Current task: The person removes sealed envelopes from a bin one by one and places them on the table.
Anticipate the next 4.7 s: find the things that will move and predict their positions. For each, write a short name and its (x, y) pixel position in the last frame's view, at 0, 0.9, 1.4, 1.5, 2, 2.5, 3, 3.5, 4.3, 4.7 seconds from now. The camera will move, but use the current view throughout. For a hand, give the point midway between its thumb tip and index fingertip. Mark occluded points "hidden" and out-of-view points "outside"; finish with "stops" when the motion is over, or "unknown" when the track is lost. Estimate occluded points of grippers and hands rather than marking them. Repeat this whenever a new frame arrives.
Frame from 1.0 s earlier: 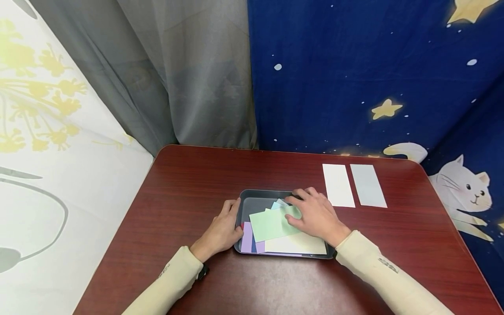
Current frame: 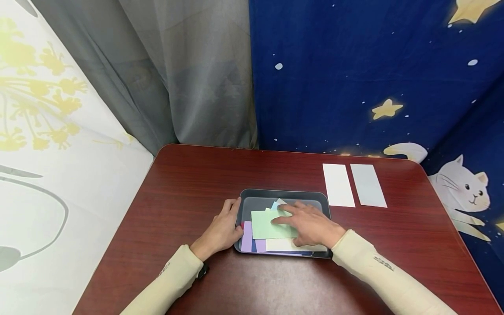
light green envelope: (281, 224) (283, 222) (284, 219) (284, 218) (289, 214) (292, 211) (295, 209) (301, 203) (315, 193) (323, 190)
right hand: (279, 232) (281, 230) (283, 227) (283, 226) (288, 222) (292, 219) (295, 217) (301, 212) (315, 202) (323, 199)

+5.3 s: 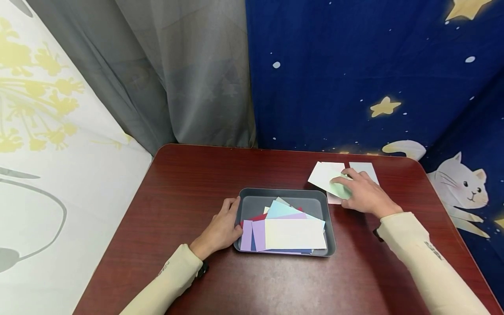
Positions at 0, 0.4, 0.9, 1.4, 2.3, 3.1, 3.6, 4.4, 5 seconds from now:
light green envelope: (333, 183) (342, 183) (354, 182) (367, 181) (390, 181) (398, 184) stops
right hand: (333, 193) (341, 192) (352, 192) (366, 190) (386, 189) (391, 191) (391, 190) (356, 184) (325, 187)

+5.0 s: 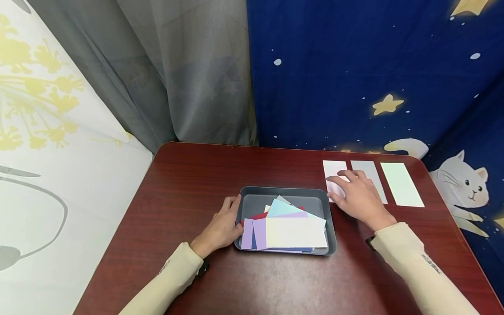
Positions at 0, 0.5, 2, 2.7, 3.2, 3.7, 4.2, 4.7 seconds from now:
cream envelope: (296, 232) (296, 232) (294, 232) (291, 230) (291, 229) (293, 223) (297, 219) (301, 219)
right hand: (326, 186) (304, 196) (280, 238) (279, 235) (279, 236) (281, 230) (287, 226) (292, 224)

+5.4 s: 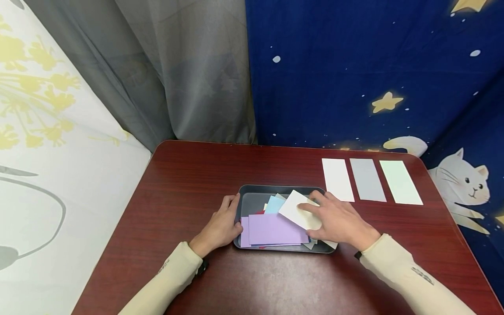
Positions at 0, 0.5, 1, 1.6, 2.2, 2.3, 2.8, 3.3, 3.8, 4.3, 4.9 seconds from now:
cream envelope: (310, 218) (323, 220) (339, 226) (352, 229) (352, 233) (352, 233) (349, 233) stops
right hand: (299, 220) (310, 218) (326, 221) (339, 222) (335, 224) (334, 225) (333, 226) (333, 228) (335, 215) (312, 215) (293, 216)

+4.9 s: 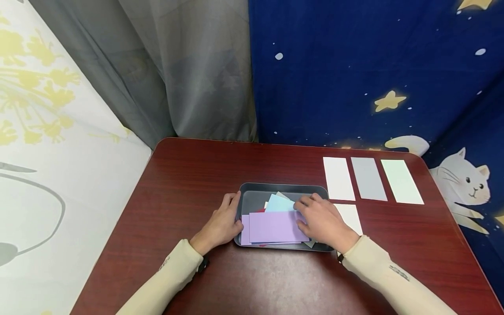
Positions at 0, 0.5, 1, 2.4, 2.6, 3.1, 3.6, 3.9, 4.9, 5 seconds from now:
lavender envelope: (279, 227) (279, 227) (279, 227) (286, 220) (290, 216) (302, 211) (316, 208) (330, 209) (364, 222) (367, 224)
right hand: (293, 214) (277, 223) (275, 233) (282, 225) (286, 222) (299, 219) (316, 217) (328, 216) (356, 224) (359, 223)

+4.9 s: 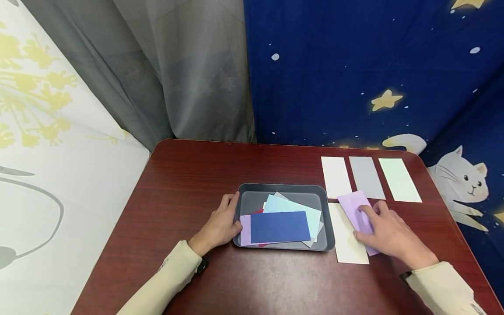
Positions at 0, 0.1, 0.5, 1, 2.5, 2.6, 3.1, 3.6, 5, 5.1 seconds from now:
lavender envelope: (362, 221) (365, 223) (377, 229) (381, 231) stops
right hand: (355, 223) (358, 223) (367, 225) (369, 228) (333, 211) (327, 209) (301, 208) (277, 224) (274, 233) (274, 232)

